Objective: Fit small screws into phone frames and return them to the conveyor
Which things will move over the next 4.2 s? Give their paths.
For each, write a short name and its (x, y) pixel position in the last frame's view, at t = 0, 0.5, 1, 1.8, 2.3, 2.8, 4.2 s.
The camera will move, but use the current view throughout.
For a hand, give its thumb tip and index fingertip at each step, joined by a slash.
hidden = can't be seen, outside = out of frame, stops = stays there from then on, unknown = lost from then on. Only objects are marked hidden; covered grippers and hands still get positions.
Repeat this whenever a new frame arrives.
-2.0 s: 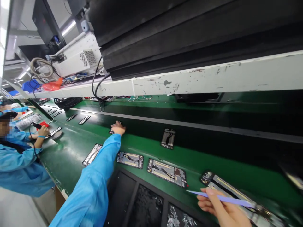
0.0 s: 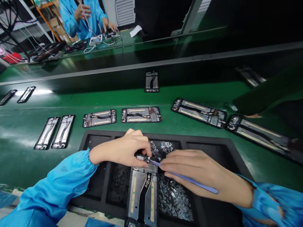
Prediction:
blue tweezers: (185, 177) (186, 176) (183, 174) (196, 163) (195, 166) (186, 188) (174, 168)
phone frame with ribbon cable: (143, 194) (143, 194) (143, 195) (144, 188) (144, 186) (143, 181) (142, 182)
left hand: (148, 168)/(148, 159) (149, 168)/(147, 159) (150, 170)/(147, 158) (155, 158)/(148, 158) (153, 153)/(148, 154) (150, 145)/(145, 149) (154, 210)/(148, 183)
right hand: (170, 174)/(160, 171) (170, 173)/(161, 171) (169, 174)/(158, 168) (179, 161)/(170, 158) (177, 162)/(172, 162) (181, 181)/(170, 178) (154, 160)/(147, 159)

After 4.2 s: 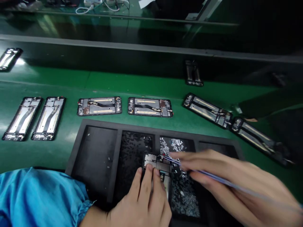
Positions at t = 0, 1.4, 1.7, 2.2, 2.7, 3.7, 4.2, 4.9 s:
blue tweezers: (227, 183) (206, 146) (165, 137) (166, 139) (166, 136) (165, 136) (163, 138) (177, 143)
left hand: (175, 217)/(163, 185) (174, 204)/(162, 192) (171, 197)/(161, 190) (170, 196)/(160, 192) (169, 197)/(160, 193) (169, 197)/(162, 191) (168, 198)/(161, 191) (174, 212)/(163, 187)
right hand: (188, 167)/(177, 164) (169, 144)/(165, 140) (151, 139)/(148, 140) (152, 139)/(149, 140) (151, 136)/(152, 139) (151, 137)/(149, 138) (150, 140)/(148, 140) (157, 140)/(164, 153)

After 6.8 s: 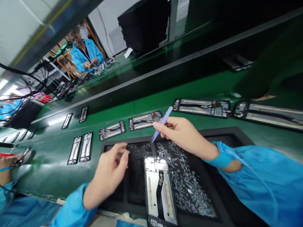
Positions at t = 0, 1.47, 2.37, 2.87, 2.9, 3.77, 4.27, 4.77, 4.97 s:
blue tweezers: (162, 124) (185, 99) (178, 117) (186, 136) (186, 138) (180, 150) (171, 159) (163, 140) (160, 133)
phone frame with ribbon cable: (84, 114) hidden (159, 181) (159, 176) (159, 176) (164, 175) (165, 176) (163, 176) (162, 175)
right hand: (152, 124)/(162, 134) (178, 93)/(175, 103) (167, 119)/(171, 125) (171, 139)/(170, 141) (170, 140)/(168, 141) (167, 148)/(162, 145) (165, 152)/(161, 152) unknown

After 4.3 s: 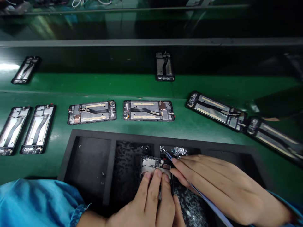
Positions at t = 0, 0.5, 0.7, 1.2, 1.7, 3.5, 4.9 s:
blue tweezers: (199, 191) (205, 165) (208, 152) (222, 183) (245, 189) hidden (196, 201)
phone frame with ribbon cable: (157, 186) (156, 189) (156, 190) (155, 188) (161, 202) (157, 197) (163, 201)
left hand: (167, 206)/(172, 193) (171, 209)/(172, 196) (173, 208)/(172, 198) (173, 212)/(174, 194) (170, 176)/(163, 160) (174, 181)/(161, 158) (168, 157)/(164, 157)

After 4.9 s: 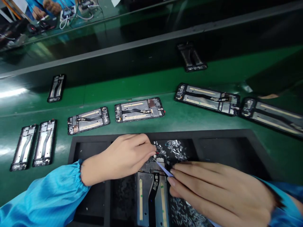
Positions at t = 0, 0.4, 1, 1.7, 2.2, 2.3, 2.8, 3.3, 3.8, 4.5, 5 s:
blue tweezers: (185, 191) (212, 193) (210, 187) (201, 186) (227, 174) (216, 169) (164, 144) (153, 154) (152, 148) (155, 134) (163, 136)
phone frame with ribbon cable: (153, 194) (153, 194) (154, 186) (155, 192) (156, 195) (156, 196) (149, 194) (150, 191) (148, 189) (142, 205) (146, 210)
left hand: (154, 153)/(154, 153) (156, 162)/(155, 156) (151, 154)/(154, 154) (152, 170)/(155, 160) (150, 155)/(156, 157) (156, 159)/(156, 156) (162, 218)/(156, 186) (159, 217)/(158, 187) (155, 215)/(158, 187) (138, 166)/(144, 162) (139, 171)/(140, 171)
right hand: (181, 187)/(170, 185) (187, 177)/(177, 172) (192, 169)/(185, 168) (189, 169)/(180, 166) (196, 157)/(187, 152) unknown

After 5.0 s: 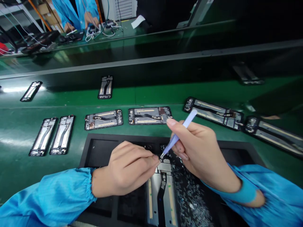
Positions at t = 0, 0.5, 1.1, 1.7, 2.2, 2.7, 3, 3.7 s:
blue tweezers: (179, 134) (189, 137) (245, 130) (239, 195) (226, 192) (184, 147) (171, 141) (181, 139)
phone frame with ribbon cable: (161, 192) (158, 193) (162, 195) (165, 186) (163, 183) (163, 186) (164, 184) (165, 184)
left hand: (155, 162)/(156, 162) (153, 161)/(148, 170) (155, 169)/(152, 178) (171, 194)/(177, 183) (175, 210)/(177, 190) (172, 211)/(171, 192) (170, 205)/(171, 193) (164, 201)/(171, 191)
right hand: (166, 120)/(181, 145) (166, 128)/(178, 154) (224, 120)/(213, 123) (210, 177)/(207, 165) (206, 176)/(195, 163) (161, 149)/(158, 153) (155, 145)/(154, 152) (160, 142)/(157, 140)

